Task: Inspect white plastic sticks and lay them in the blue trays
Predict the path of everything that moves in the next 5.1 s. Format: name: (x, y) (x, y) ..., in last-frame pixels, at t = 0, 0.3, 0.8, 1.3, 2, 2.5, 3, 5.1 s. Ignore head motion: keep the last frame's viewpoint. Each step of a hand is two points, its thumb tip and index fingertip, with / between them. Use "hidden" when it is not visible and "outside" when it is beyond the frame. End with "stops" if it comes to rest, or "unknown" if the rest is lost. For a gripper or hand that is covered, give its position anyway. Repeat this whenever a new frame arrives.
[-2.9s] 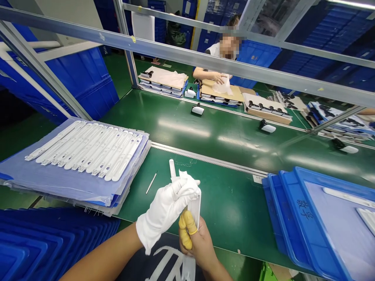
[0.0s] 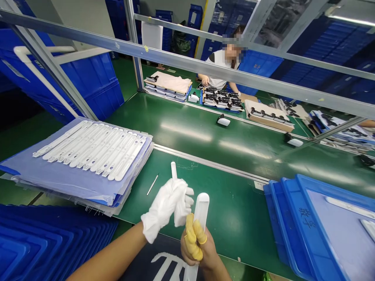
white plastic stick: (196, 242) (195, 249) (196, 235) (192, 238) (190, 242) (190, 242) (191, 240) (215, 236)
white wiping cloth: (180, 200) (185, 189) (176, 190) (182, 186) (186, 194) (185, 197) (179, 205) hidden
left hand: (188, 183)/(187, 188) (191, 195)/(190, 190) (180, 167)/(182, 176) (188, 187)/(189, 185) (197, 193)/(185, 192) (195, 195)/(187, 192) (187, 184)/(186, 190) unknown
right hand: (196, 220)/(187, 233) (197, 231)/(186, 240) (195, 204)/(188, 217) (191, 207)/(184, 220) (185, 212)/(179, 225) (185, 214)/(179, 227) (191, 215)/(183, 225) (216, 214)/(200, 223)

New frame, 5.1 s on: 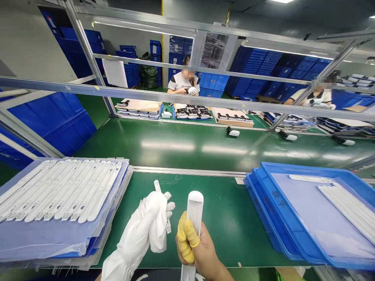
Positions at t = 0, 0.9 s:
white plastic stick: (191, 242) (186, 221)
right hand: (186, 219)/(179, 235) (190, 191)/(181, 189)

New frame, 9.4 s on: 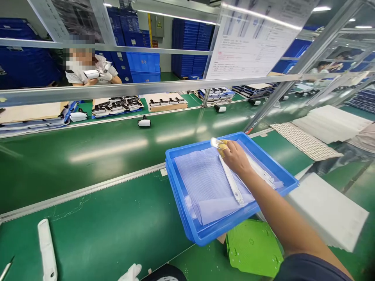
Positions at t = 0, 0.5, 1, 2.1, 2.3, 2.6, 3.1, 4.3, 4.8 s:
white plastic stick: (229, 173) (221, 178) (155, 203) stops
white plastic stick: (47, 251) (47, 251) (47, 251) (87, 259) (73, 253) (81, 218) (77, 229) (75, 254) (85, 252)
right hand: (217, 148)/(216, 147) (213, 161)/(216, 167) (140, 190)/(149, 182) (24, 243)/outside outside outside/(18, 205) (3, 207)/outside outside (15, 229)/(4, 244)

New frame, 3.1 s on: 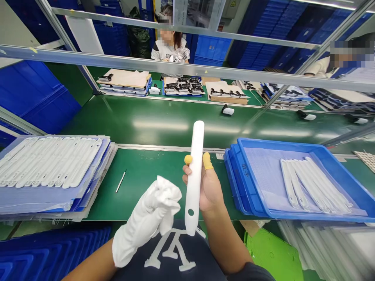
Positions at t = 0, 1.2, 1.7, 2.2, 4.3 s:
white plastic stick: (195, 176) (201, 190) (191, 192) (190, 201) (193, 202)
white wiping cloth: (167, 200) (164, 216) (185, 203) (174, 181) (159, 209)
left hand: (174, 197)/(177, 200) (167, 204)/(172, 197) (189, 191)/(188, 198) (184, 169)/(184, 176) (164, 192)/(167, 197)
right hand: (206, 147)/(192, 156) (218, 155)/(196, 161) (200, 161)/(183, 167) (200, 164)/(182, 178) (202, 163)/(185, 172)

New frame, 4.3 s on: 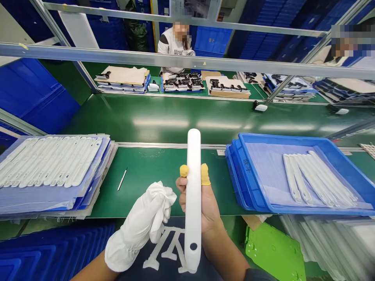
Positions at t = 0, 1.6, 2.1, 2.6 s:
white plastic stick: (194, 198) (190, 201) (193, 209) (190, 206)
white wiping cloth: (160, 206) (187, 217) (158, 200) (163, 221)
left hand: (164, 190)/(168, 194) (195, 199)/(188, 220) (161, 184)/(163, 176) (179, 216)/(172, 215)
right hand: (202, 159)/(185, 169) (195, 169)/(179, 175) (199, 168)/(183, 181) (203, 171)/(181, 179)

